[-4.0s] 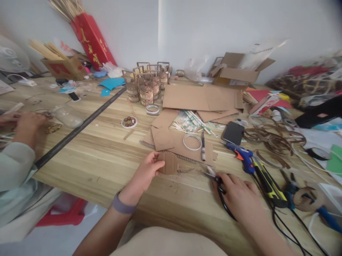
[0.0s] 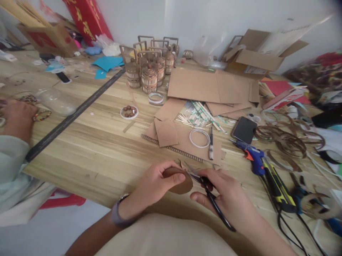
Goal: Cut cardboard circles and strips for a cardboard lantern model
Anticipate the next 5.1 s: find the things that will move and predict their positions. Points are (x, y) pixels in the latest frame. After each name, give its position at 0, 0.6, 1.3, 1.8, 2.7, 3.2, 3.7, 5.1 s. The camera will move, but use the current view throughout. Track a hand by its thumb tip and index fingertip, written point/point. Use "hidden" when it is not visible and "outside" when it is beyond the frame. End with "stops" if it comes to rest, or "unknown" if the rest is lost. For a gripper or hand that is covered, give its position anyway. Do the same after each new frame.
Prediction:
black-handled scissors: (209, 193) (209, 200) (215, 207) (216, 209) (217, 209) (215, 210) (215, 201) (213, 202)
round cardboard disc: (179, 181) (180, 184) (183, 186) (183, 188) (183, 189) (184, 193) (180, 187) (129, 155)
left hand: (187, 175)/(186, 175) (189, 179)/(184, 180) (189, 185)/(179, 186) (189, 188)/(179, 187) (190, 189)/(181, 188) (192, 193)/(181, 190) (187, 181)/(182, 180) (184, 211)/(185, 174)
right hand: (188, 189)/(193, 179) (191, 206)/(200, 191) (192, 215)/(202, 201) (194, 219)/(204, 204) (195, 215)/(208, 210) (193, 219)/(205, 207) (192, 200)/(201, 198) (204, 197)/(202, 187)

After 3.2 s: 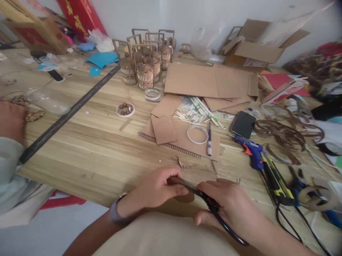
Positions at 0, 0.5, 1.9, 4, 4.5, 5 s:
black-handled scissors: (213, 206) (213, 197) (212, 198) hidden hidden (236, 196)
round cardboard disc: (182, 191) (177, 184) (126, 154) stops
cardboard square with a drawn circle: (164, 129) (164, 129) (164, 129) (164, 142) (171, 153) (179, 168)
left hand: (189, 189)/(178, 187) (184, 178)/(179, 177) (183, 207)/(184, 170) (165, 138)/(166, 131) unknown
right hand: (190, 216)/(203, 203) (189, 197)/(199, 194) (202, 193)/(200, 183) unknown

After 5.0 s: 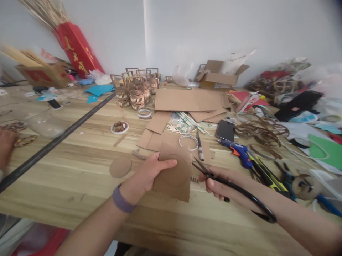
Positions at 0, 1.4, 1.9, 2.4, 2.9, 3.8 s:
black-handled scissors: (227, 185) (216, 188) (218, 190) stops
cardboard square with a drawn circle: (174, 172) (177, 175) (180, 179) stops
left hand: (180, 160)/(176, 158) (187, 164)/(183, 156) (190, 170)/(188, 161) (190, 170)/(187, 159) (190, 171)/(189, 158) (192, 173)/(190, 161)
right hand: (203, 180)/(206, 188) (190, 173)/(205, 193) (193, 180)/(206, 196) (193, 179)/(208, 196) (191, 179)/(204, 195) (193, 182)/(197, 186)

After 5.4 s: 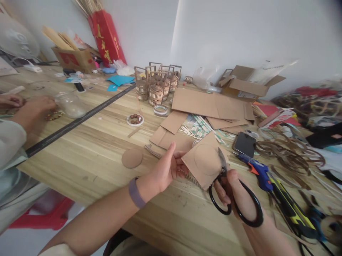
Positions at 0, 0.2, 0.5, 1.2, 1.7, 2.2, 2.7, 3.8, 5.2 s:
black-handled scissors: (231, 191) (224, 195) (223, 196) (225, 195) (226, 197) (226, 196) (225, 196) (227, 198) (228, 201)
cardboard square with a drawn circle: (206, 160) (194, 171) (191, 174) (193, 175) (193, 177) (194, 177) (193, 178) stops
left hand: (175, 139)/(191, 156) (179, 140)/(197, 158) (185, 149)/(206, 173) (187, 150)/(207, 169) (188, 151)/(210, 175) (187, 152)/(211, 174) (186, 151)/(209, 179) (186, 152)/(207, 183) (189, 153)/(218, 193)
right hand: (229, 168)/(221, 194) (215, 178)/(209, 188) (213, 184)/(202, 182) (221, 183)/(211, 191) (222, 183)/(212, 194) (222, 182)/(212, 192) (221, 183)/(208, 187) (232, 192)/(199, 181) (225, 191)/(207, 196)

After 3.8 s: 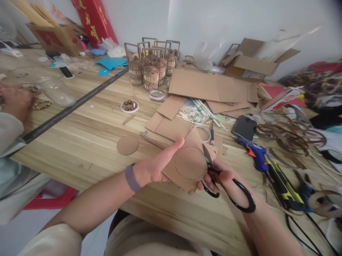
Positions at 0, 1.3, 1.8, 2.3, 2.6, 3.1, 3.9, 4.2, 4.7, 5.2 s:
black-handled scissors: (222, 180) (223, 182) (223, 182) (222, 184) (221, 186) (222, 186) (221, 186) (221, 185) (226, 188) (235, 175)
cardboard square with a drawn circle: (190, 163) (189, 164) (190, 165) (188, 168) (188, 169) (188, 171) (188, 171) (188, 169) (186, 162) (192, 173)
left hand: (182, 136)/(203, 167) (185, 138)/(213, 175) (186, 138)/(209, 178) (199, 160)/(191, 162) (198, 163)/(192, 163) (199, 164)/(197, 163) (198, 165)/(190, 162) (197, 165)/(191, 162) (196, 153)/(190, 155) (204, 167)/(199, 168)
right hand: (227, 174)/(195, 165) (220, 174)/(202, 178) (220, 174)/(193, 162) unknown

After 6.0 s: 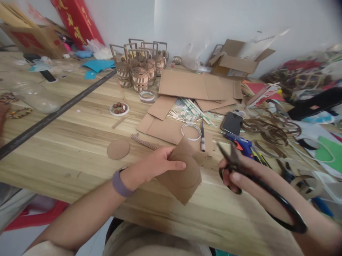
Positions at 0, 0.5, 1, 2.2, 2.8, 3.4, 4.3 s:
black-handled scissors: (251, 183) (233, 191) (226, 185) (225, 193) stops
cardboard square with a drawn circle: (183, 171) (183, 176) (182, 178) stops
left hand: (193, 168)/(189, 161) (197, 177)/(190, 171) (199, 175)/(191, 173) (199, 171)/(194, 169) stops
right hand: (224, 171)/(216, 167) (201, 187)/(206, 193) (206, 184)/(211, 193) (215, 177)/(214, 202) (216, 174)/(215, 203) (213, 173)/(218, 203) (206, 176)/(219, 202)

